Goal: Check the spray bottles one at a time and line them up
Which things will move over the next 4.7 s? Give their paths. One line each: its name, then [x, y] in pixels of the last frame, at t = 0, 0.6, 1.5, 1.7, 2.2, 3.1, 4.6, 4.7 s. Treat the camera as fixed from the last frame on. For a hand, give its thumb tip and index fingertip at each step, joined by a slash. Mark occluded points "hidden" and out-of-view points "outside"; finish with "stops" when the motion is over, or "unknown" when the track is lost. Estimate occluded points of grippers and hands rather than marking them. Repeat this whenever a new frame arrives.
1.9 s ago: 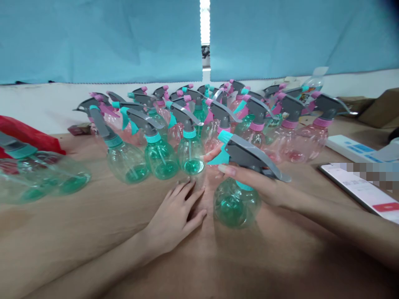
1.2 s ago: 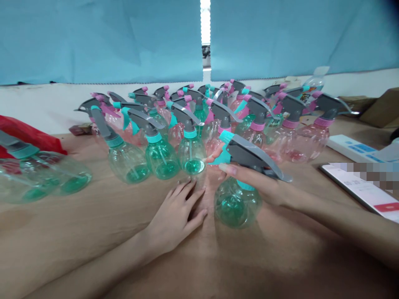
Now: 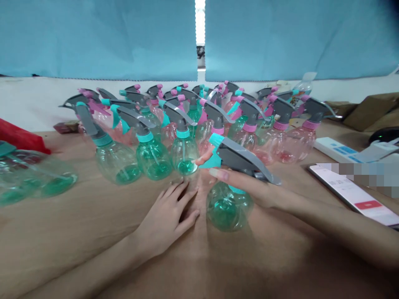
right hand: [214, 176]/[203, 166] [212, 176]/[202, 166] [212, 179]/[201, 164] [211, 179]/[199, 159] [211, 179]/[195, 157] [212, 174]/[217, 176] [214, 175]/[214, 178] [214, 176]/[204, 170]

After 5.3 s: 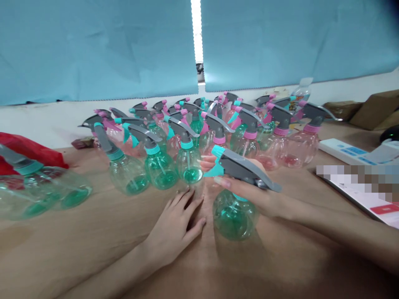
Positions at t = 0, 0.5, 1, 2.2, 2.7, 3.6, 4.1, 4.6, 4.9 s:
right hand: [216, 182]/[204, 167] [215, 183]/[208, 172] [216, 182]/[239, 186] [217, 185]/[210, 170] [215, 187]/[205, 164] [216, 185]/[208, 175] [218, 178]/[238, 185] [216, 184]/[209, 173] [215, 185]/[207, 170]

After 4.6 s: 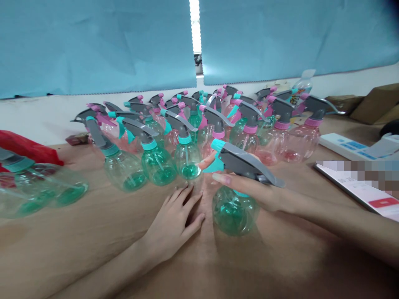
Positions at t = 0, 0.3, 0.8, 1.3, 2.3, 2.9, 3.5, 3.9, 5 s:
green spray bottle with grey and teal trigger: [238, 195] [237, 196] [202, 212] [127, 239] [76, 194] [84, 179] [86, 170] stops
green spray bottle with grey and teal trigger: [120, 160] [120, 160] [120, 160] [120, 160] [105, 171] [123, 165] [119, 175] [109, 231] [218, 195]
left hand: [202, 215]/[203, 193] [202, 215]/[202, 193] [187, 222]/[196, 190] [144, 259]/[130, 215] [86, 204]/[65, 188] [93, 187]/[74, 172] [83, 202]/[67, 182] [130, 256]/[104, 206] [222, 237]/[207, 189]
right hand: [215, 180]/[207, 168] [214, 181]/[205, 166] [172, 198]/[171, 177] [57, 242]/[63, 212] [62, 151]/[82, 137] [102, 145]/[112, 130] [93, 153]/[105, 136] [68, 216]/[86, 180] [191, 179]/[190, 171]

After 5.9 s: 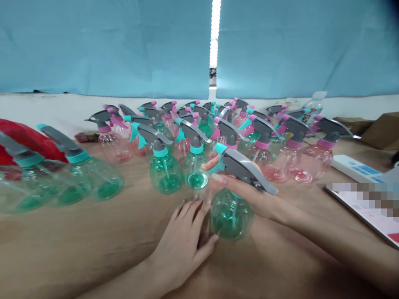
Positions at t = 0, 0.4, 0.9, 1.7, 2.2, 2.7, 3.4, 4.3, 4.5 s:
right hand: [215, 179]/[212, 172] [213, 178]/[211, 165] [214, 180]/[211, 166] [215, 178]/[213, 168] [215, 178]/[214, 167] [214, 177]/[214, 167] [220, 173]/[222, 183] [217, 176]/[214, 170] [217, 176]/[214, 170]

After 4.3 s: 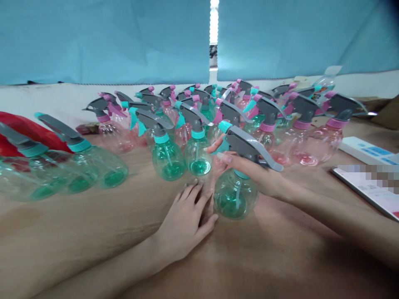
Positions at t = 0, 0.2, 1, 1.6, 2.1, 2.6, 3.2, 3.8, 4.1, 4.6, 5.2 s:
right hand: [219, 158]/[216, 152] [219, 158]/[216, 153] [220, 158]/[218, 151] [219, 158]/[218, 151] [220, 152]/[234, 163] [219, 159]/[219, 158] [219, 162]/[217, 157] stops

